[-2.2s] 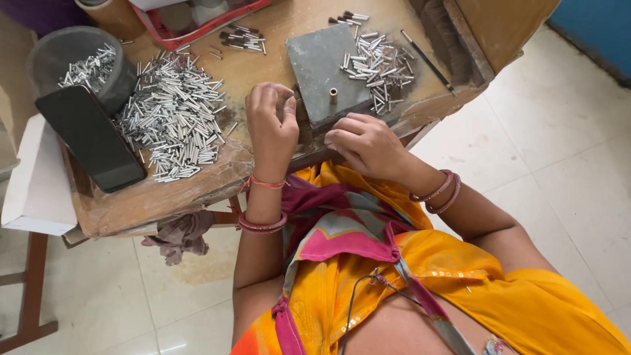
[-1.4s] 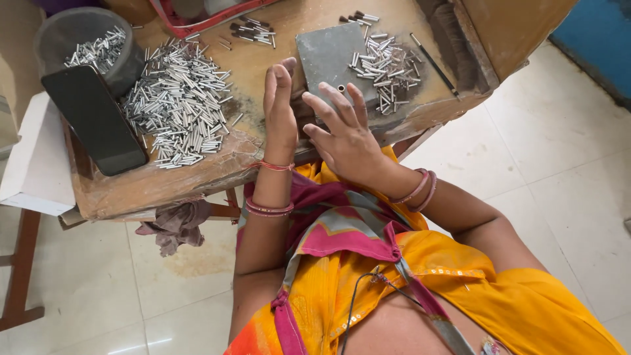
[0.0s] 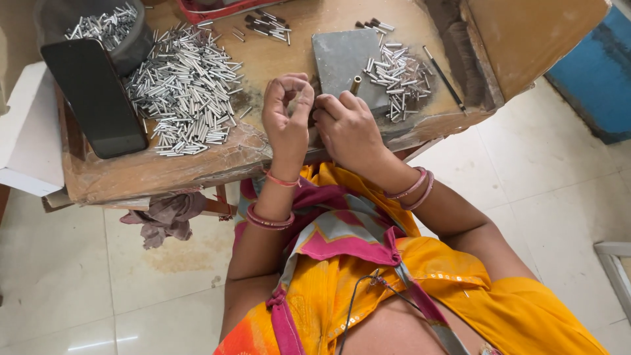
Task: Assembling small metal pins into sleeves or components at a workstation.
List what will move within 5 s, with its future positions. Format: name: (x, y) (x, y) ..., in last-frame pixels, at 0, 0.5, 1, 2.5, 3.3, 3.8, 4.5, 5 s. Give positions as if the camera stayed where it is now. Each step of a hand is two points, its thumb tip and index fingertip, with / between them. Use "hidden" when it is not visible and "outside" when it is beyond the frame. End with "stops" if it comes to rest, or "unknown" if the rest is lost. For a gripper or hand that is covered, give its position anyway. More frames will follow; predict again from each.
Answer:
tuft of brown bristles: hidden hidden (346, 135) (376, 127) (381, 161) hidden hidden hidden
left hand: (308, 89)/(303, 89) (313, 124)/(310, 114) (314, 122)/(311, 108) (318, 122)/(319, 115) (371, 161)/(374, 159) (379, 169)/(379, 170) (383, 171)/(381, 173) (387, 173)/(383, 174)
right hand: (319, 128)/(316, 119) (322, 122)/(322, 115) (344, 137)/(345, 130) (376, 129)/(379, 126) (387, 166)/(376, 162) (386, 176)/(389, 164) (391, 166)/(393, 160) (394, 167)/(395, 162)

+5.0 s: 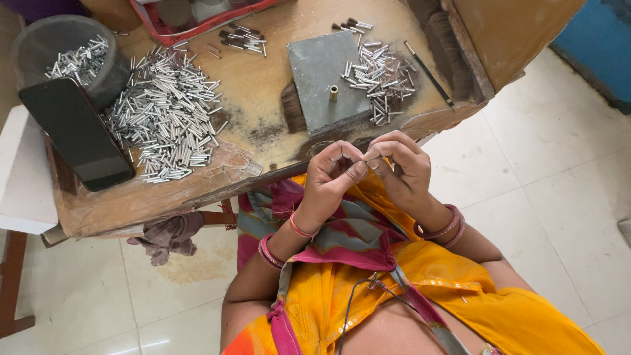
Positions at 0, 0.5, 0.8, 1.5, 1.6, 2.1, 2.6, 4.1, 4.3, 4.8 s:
left hand: (364, 165)/(361, 166) (367, 164)/(364, 166) (367, 165)/(364, 165) (363, 168)/(362, 167) (363, 168)/(361, 167) (363, 169)/(361, 168) (365, 168)/(365, 167) (307, 139)/(311, 131) (349, 148)/(357, 139) (365, 156)/(370, 144)
right hand: (370, 158)/(370, 153) (374, 159)/(374, 155) (373, 160)/(374, 155) (370, 164)/(370, 159) (370, 163)/(370, 158) (369, 164)/(369, 159) (372, 162)/(373, 157) (359, 143)/(361, 141) (368, 146)/(365, 147) (375, 146)/(370, 147)

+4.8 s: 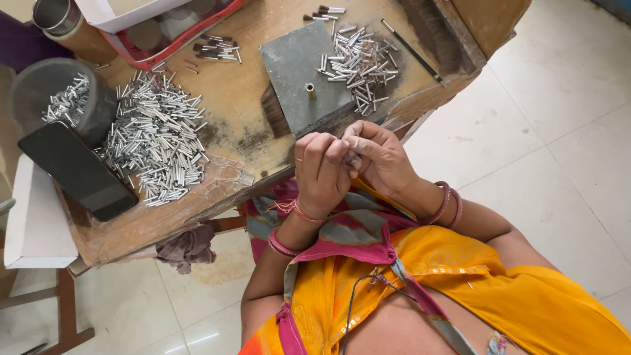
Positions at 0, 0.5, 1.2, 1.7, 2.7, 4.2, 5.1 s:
small silver metal sleeve: hidden (350, 147) (358, 153) (355, 151) (358, 157) hidden hidden
left hand: (342, 151)/(343, 139) (345, 160)/(354, 151) (355, 157)/(345, 156) (355, 158)/(345, 156) (356, 160)/(347, 158) (340, 150)/(341, 154) (355, 147)/(350, 152)
right hand: (355, 137)/(351, 139) (369, 154)/(362, 149) (374, 150)/(369, 147) (365, 151)/(362, 144) (364, 159)/(367, 146) (396, 117)/(389, 118) (386, 128)/(383, 124)

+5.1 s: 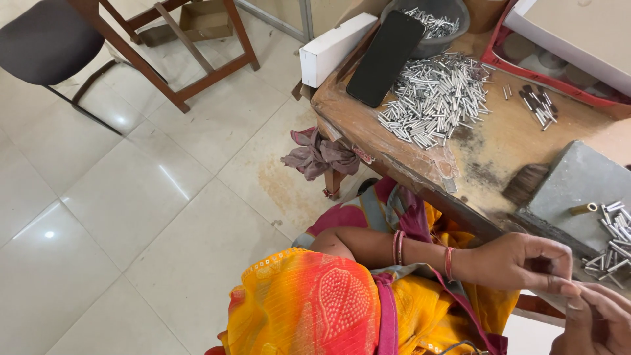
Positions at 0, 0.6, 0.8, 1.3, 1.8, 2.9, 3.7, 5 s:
left hand: (569, 294)/(550, 289) (562, 293)/(551, 292) (561, 286)/(552, 290) (565, 289)/(543, 280) (594, 286)/(572, 282) (550, 174)/(555, 181) (525, 228)/(540, 220) (530, 235)/(568, 231)
right hand: (579, 308)/(579, 304) (580, 309)/(577, 308) (580, 310)/(575, 305) (579, 300)/(577, 302) (604, 298)/(617, 287) (583, 246)/(589, 246) (531, 229)/(538, 226) (540, 271)/(547, 269)

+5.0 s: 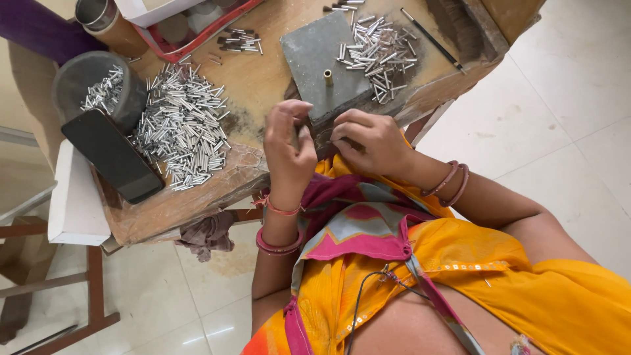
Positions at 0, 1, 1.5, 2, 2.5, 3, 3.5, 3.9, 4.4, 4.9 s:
small silver metal sleeve: hidden hidden hidden (316, 117) (336, 122) (357, 126) (378, 131) (387, 136) (387, 137) (390, 142)
tuft of brown bristles: hidden hidden hidden hidden hidden hidden (392, 132) (394, 135) (399, 138) (404, 141)
left hand: (303, 131)/(307, 106) (351, 150)/(351, 148) (225, 131)/(219, 123) (310, 123)/(310, 120) (366, 131)/(368, 120) (372, 141)/(374, 131) (373, 136)/(365, 133) (383, 141)/(372, 139) (382, 142)/(374, 140) (384, 145)/(379, 142)
right hand: (337, 143)/(338, 137) (360, 157)/(358, 144) (363, 123)/(364, 119) (359, 119)/(360, 114) (381, 120)/(374, 122) (391, 138)/(377, 133) (407, 132)/(403, 126) (403, 133)/(399, 130) (404, 139)/(399, 132) (399, 155)/(402, 117)

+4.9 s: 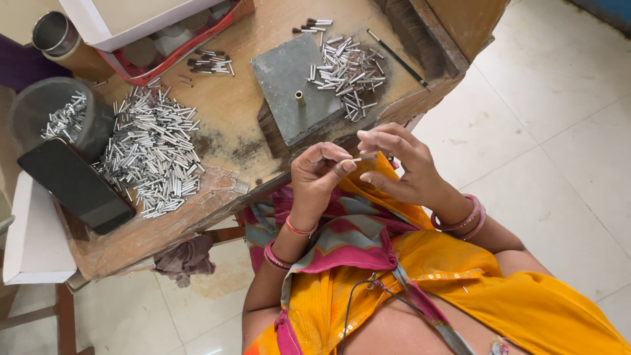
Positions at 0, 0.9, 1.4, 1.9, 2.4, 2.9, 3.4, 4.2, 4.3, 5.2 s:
right hand: (363, 173)/(361, 137) (368, 167)/(364, 151) (373, 164)/(369, 157) (376, 164)/(374, 157) (370, 165)/(368, 158) (368, 167)/(367, 160) (368, 168)/(365, 163) (365, 168)/(364, 161) stops

